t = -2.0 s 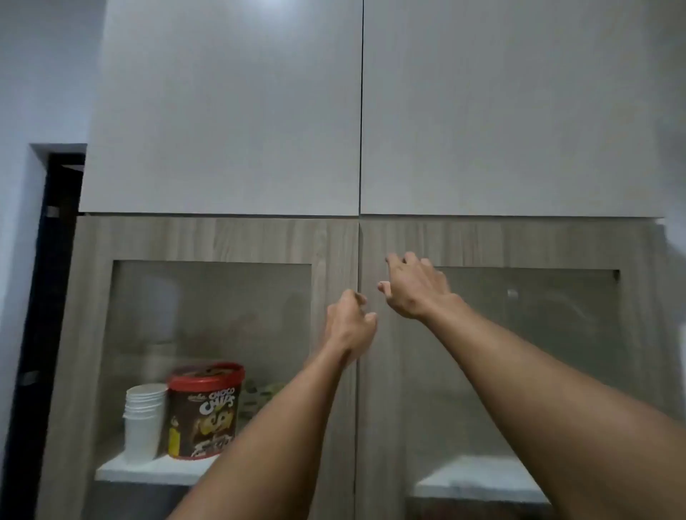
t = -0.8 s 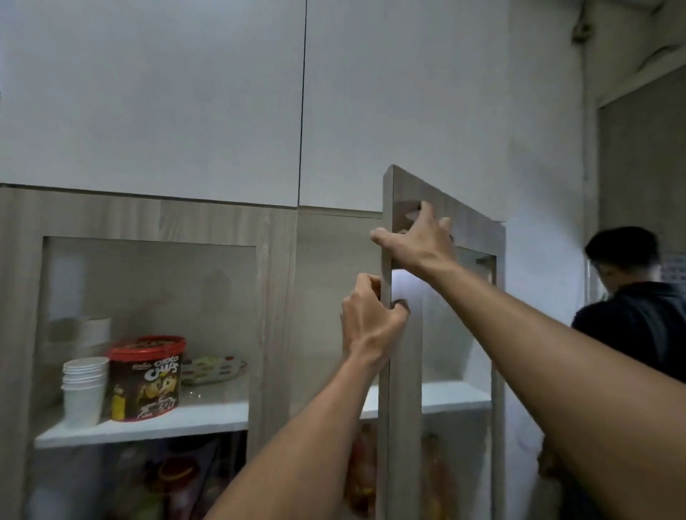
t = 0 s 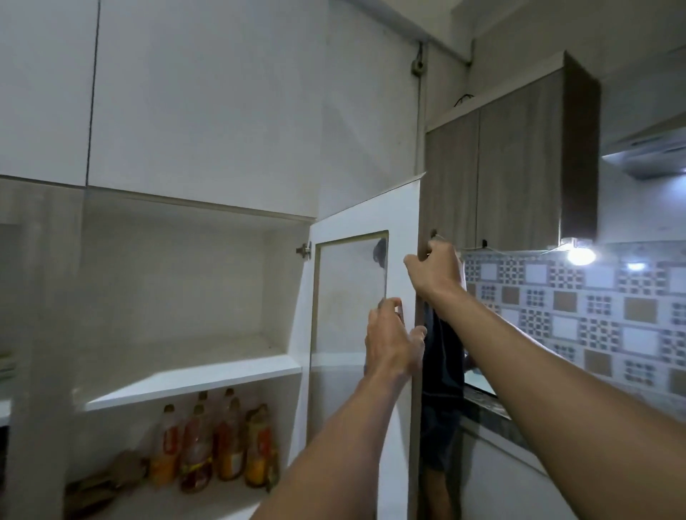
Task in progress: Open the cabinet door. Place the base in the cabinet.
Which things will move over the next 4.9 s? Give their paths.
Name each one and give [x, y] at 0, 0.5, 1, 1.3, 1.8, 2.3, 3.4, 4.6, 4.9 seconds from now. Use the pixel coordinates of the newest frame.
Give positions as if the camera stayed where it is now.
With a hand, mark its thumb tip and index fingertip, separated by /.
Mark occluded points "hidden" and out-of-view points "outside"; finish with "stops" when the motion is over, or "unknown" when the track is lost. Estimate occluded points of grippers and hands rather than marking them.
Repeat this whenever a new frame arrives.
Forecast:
wood-framed glass cabinet door: [359, 359] [398, 371] [397, 384] stops
round black kettle base: hidden hidden hidden hidden outside outside outside outside [47, 387]
round black kettle base: hidden hidden hidden hidden hidden outside outside outside [143, 361]
left hand: [423, 324]/[404, 300] [452, 346]/[451, 331] [315, 343]/[306, 315] [167, 343]/[149, 310] outside outside outside outside [80, 416]/[7, 397]
right hand: [412, 258]/[411, 263] [475, 299]/[475, 296] [348, 316]/[352, 296] [193, 336]/[211, 312] outside outside outside outside [110, 402]/[143, 351]

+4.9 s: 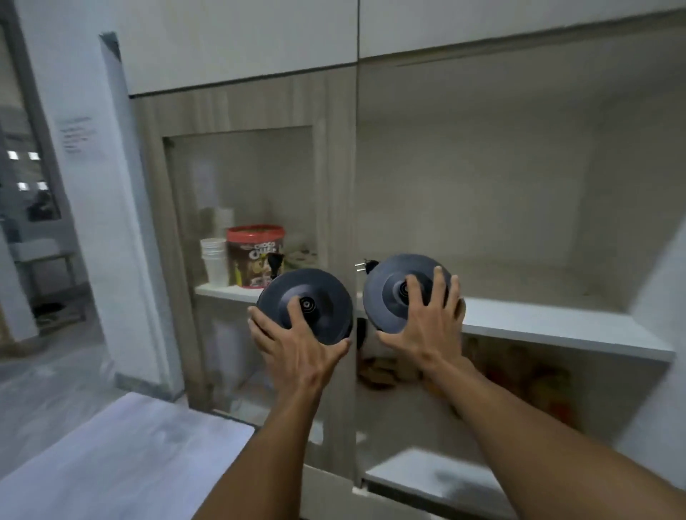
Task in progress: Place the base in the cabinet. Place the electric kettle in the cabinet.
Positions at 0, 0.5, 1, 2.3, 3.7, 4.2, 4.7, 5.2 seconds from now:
round black kettle base: [305, 308] [477, 273] [472, 270] [468, 284] stops
round black kettle base: [407, 293] [567, 276] [541, 276] [526, 287] stops
steel electric kettle with black lid: hidden hidden hidden hidden outside outside outside [284, 350]
steel electric kettle with silver-rimmed lid: hidden hidden hidden hidden outside outside [139, 503] [443, 355]
left hand: [349, 336]/[296, 299] [510, 303]/[460, 264] [495, 289]/[453, 265] [416, 318]/[390, 301] outside outside outside [316, 292]/[308, 309]
right hand: [375, 330]/[410, 276] [525, 302]/[569, 261] [511, 296]/[545, 269] [444, 300]/[456, 280] outside outside [120, 446]/[153, 445] [447, 314]/[461, 321]

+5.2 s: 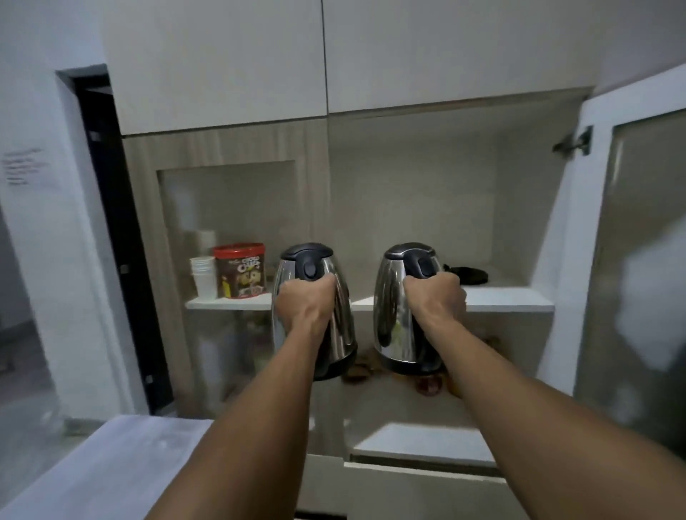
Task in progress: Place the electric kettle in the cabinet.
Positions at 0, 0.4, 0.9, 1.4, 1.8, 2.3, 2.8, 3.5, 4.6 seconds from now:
steel electric kettle with black lid: [313, 311] [415, 248] [423, 235] [415, 238] [415, 238] [423, 238] [416, 241] [415, 242] [422, 236]
steel electric kettle with silver-rimmed lid: [411, 308] [481, 256] [476, 238] [464, 242] [459, 241] [465, 243] [465, 247] [465, 247] [459, 239]
left hand: [332, 270]/[322, 287] [427, 218]/[422, 232] [430, 218]/[429, 227] [423, 220]/[419, 231] [419, 226]/[420, 231] [427, 232]/[427, 236] [419, 231]/[421, 235] [422, 255]/[415, 254] [425, 248]/[410, 241]
right hand: [411, 278]/[419, 283] [485, 234]/[487, 239] [480, 224]/[481, 229] [465, 223]/[470, 229] [454, 222]/[462, 225] [464, 229]/[469, 231] [462, 229]/[471, 235] [458, 259]/[471, 264] [455, 255]/[469, 256]

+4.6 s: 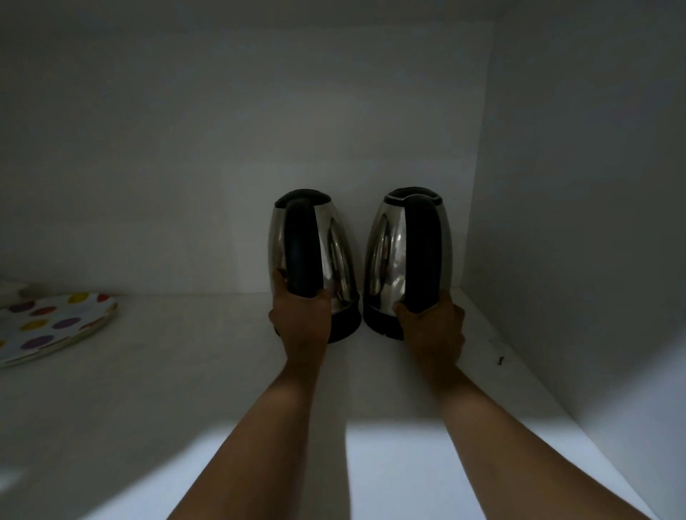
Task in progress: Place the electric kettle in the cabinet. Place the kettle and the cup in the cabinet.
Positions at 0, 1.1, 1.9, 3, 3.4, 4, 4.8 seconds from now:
steel electric kettle with black lid: [312, 261] [297, 255] stops
left hand: [323, 288]/[290, 267] [178, 436]/[112, 322] unknown
right hand: [397, 302]/[428, 298] [321, 375]/[373, 324] unknown

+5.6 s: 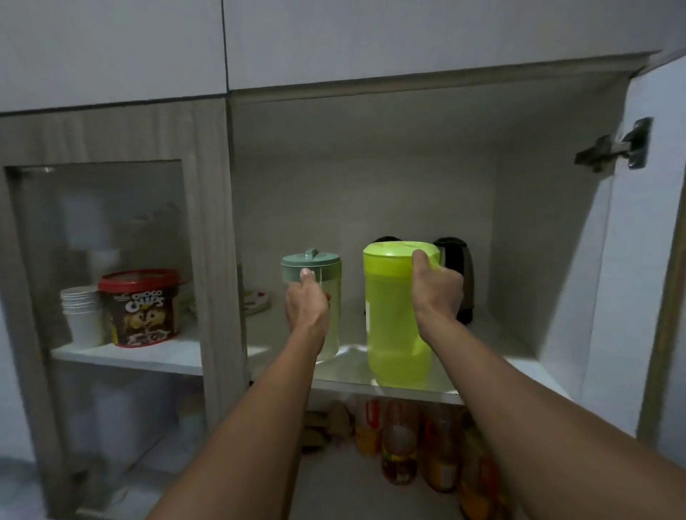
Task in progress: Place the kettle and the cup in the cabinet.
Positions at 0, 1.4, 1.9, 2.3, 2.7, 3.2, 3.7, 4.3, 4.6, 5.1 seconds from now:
large lime-green pitcher: [400, 312] [338, 269] stops
clear pitcher with green lid: [313, 305] [305, 274] stops
left hand: [302, 268]/[318, 286] [298, 260]/[305, 270] [302, 256]/[288, 268] [314, 253]/[301, 248] [263, 278]/[247, 258] outside unknown
right hand: [419, 250]/[413, 279] [346, 238]/[351, 252] [343, 238]/[363, 245] [345, 243]/[358, 246] [294, 262]/[302, 260] outside unknown

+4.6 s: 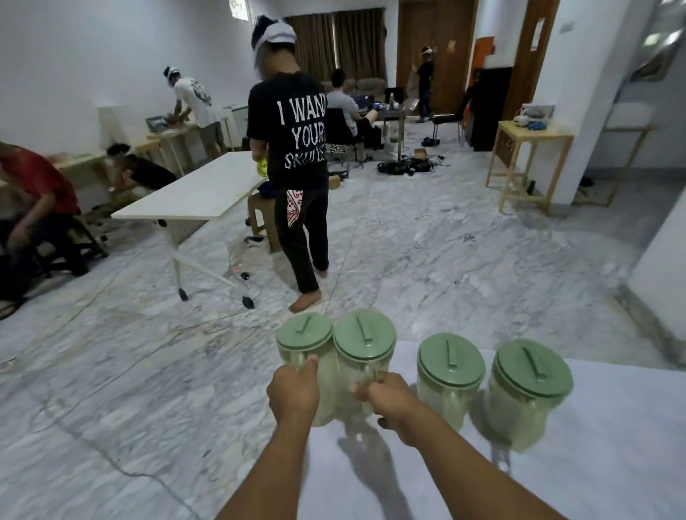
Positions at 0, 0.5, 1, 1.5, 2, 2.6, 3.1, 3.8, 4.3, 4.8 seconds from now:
clear pitcher with green lid: [308, 362] [443, 261] hidden hidden hidden hidden hidden hidden hidden hidden
clear pitcher with green lid: [364, 356] outside hidden hidden hidden hidden hidden hidden hidden hidden
left hand: [311, 352]/[304, 378] [489, 222]/[487, 275] unknown
right hand: [352, 390]/[352, 386] outside unknown

